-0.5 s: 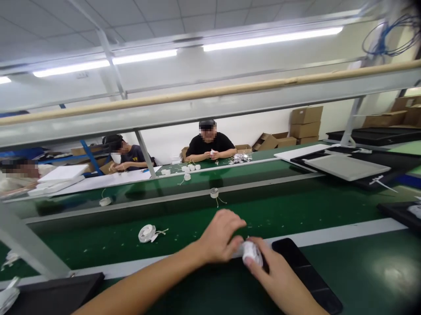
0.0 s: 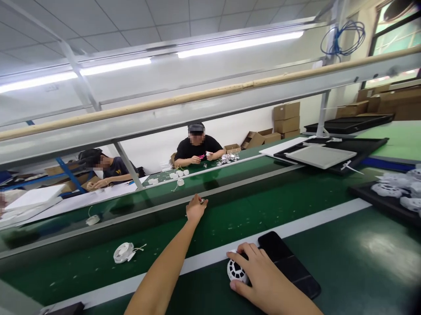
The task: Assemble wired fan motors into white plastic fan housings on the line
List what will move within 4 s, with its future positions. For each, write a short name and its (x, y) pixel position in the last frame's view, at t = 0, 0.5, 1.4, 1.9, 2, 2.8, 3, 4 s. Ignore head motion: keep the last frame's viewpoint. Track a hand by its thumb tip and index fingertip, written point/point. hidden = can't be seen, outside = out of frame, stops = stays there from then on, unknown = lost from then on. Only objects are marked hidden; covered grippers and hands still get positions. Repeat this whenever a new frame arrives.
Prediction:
white plastic fan housing: (237, 270) (240, 268) (241, 261) (241, 261) (241, 261) (241, 261) (241, 261) (216, 313)
round wired fan motor: (199, 201) (213, 299) outside (202, 312) (202, 312) outside stops
left hand: (209, 200)/(205, 198) outside/(223, 281) outside/(209, 306) outside/(209, 306) outside/(209, 306) outside/(214, 309) outside/(216, 306) outside/(203, 270)
right hand: (234, 282)/(227, 256) (227, 276)/(220, 248) (222, 310)/outside (228, 310)/outside (228, 309)/outside outside (212, 309)/outside outside/(205, 296)

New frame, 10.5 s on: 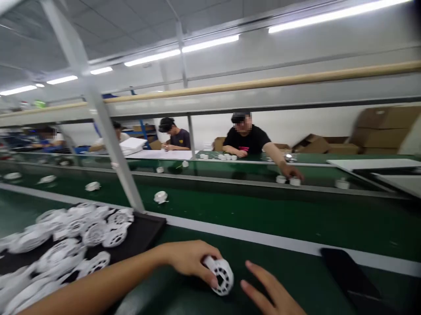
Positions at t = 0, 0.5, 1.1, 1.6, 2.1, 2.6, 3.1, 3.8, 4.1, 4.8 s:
white plastic fan housing: (222, 277) (286, 269) (289, 258) (307, 256) (307, 256) (303, 259) (297, 253) (276, 260) (278, 253) (283, 248)
round wired fan motor: (281, 179) (296, 185) (310, 191) (278, 256) (273, 259) (275, 252) (274, 253) (274, 252) (279, 250) (282, 250)
left hand: (214, 281)/(220, 262) (283, 196)/(280, 189) (307, 196)/(303, 190) (272, 272)/(273, 254) (282, 289)/(279, 262) (284, 293)/(280, 261) (278, 285)/(276, 238) (269, 282)/(273, 237) (271, 280)/(273, 239) (278, 252)/(282, 247)

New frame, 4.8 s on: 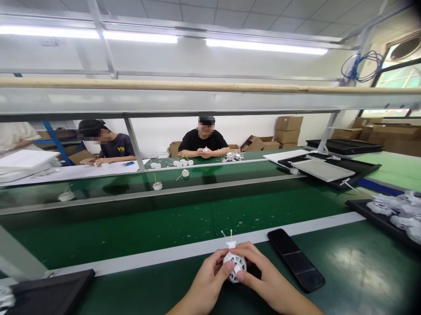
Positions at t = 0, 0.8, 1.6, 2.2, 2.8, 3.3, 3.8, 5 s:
white plastic fan housing: (234, 266) (230, 257) (181, 212) stops
round wired fan motor: (234, 267) (224, 258) hidden hidden hidden hidden hidden hidden
white plastic fan housing: hidden hidden hidden hidden (250, 241) (244, 257) (284, 270) (284, 270)
round wired fan motor: hidden hidden (212, 182) (212, 182) (212, 182) (216, 184) (236, 264) (232, 273)
left hand: (234, 262)/(238, 253) (221, 250)/(219, 244) unknown
right hand: (237, 276)/(229, 255) (236, 282)/(232, 244) (240, 285)/(229, 266) (242, 293)/(229, 271) (253, 245)/(248, 227) (243, 264)/(239, 239) (245, 268)/(234, 246) (236, 279)/(233, 274)

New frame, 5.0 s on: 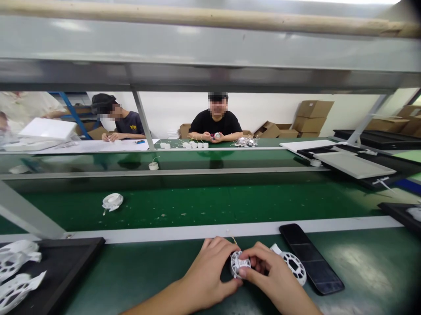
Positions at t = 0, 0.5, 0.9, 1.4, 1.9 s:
white plastic fan housing: (293, 267) (293, 267) (292, 266) (268, 270) (257, 253)
left hand: (239, 285)/(244, 257) (241, 284)/(244, 257) (239, 289)/(244, 257) (240, 291)/(244, 247) (238, 279)/(236, 232)
right hand: (241, 269)/(238, 263) (242, 259)/(238, 265) (279, 260)/(279, 244) (266, 277)/(256, 254) (253, 267)/(253, 239)

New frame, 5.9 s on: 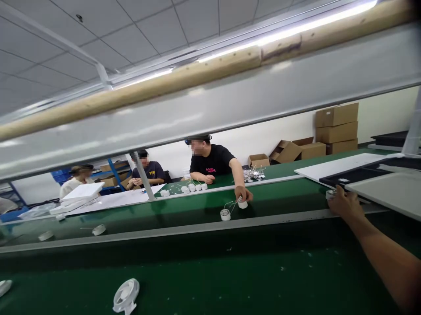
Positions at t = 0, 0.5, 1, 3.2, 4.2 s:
round wired fan motor: (331, 195) (302, 271) hidden hidden hidden

